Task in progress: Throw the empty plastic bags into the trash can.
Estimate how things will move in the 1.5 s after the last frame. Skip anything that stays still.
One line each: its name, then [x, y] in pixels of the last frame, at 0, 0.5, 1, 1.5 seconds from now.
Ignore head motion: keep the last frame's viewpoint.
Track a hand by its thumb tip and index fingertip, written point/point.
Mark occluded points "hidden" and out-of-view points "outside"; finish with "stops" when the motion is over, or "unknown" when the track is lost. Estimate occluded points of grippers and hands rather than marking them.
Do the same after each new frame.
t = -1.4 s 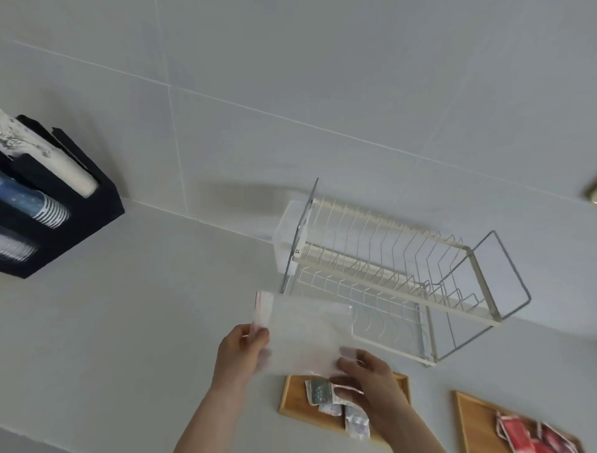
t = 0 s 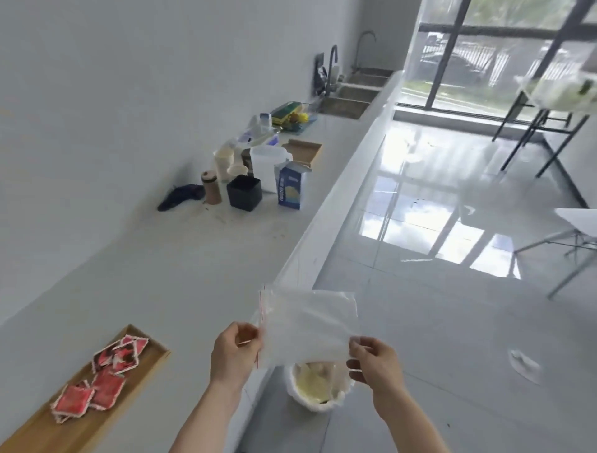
clear plastic zip bag: [308, 326] [329, 321] [333, 351] [327, 367]
left hand: [259, 344]/[258, 341] [291, 324]/[291, 321] [300, 351]/[303, 347] [301, 372]/[304, 367]
right hand: [353, 346]/[350, 345] [366, 345]/[366, 347] [365, 373]/[363, 373] [353, 382]/[351, 380]

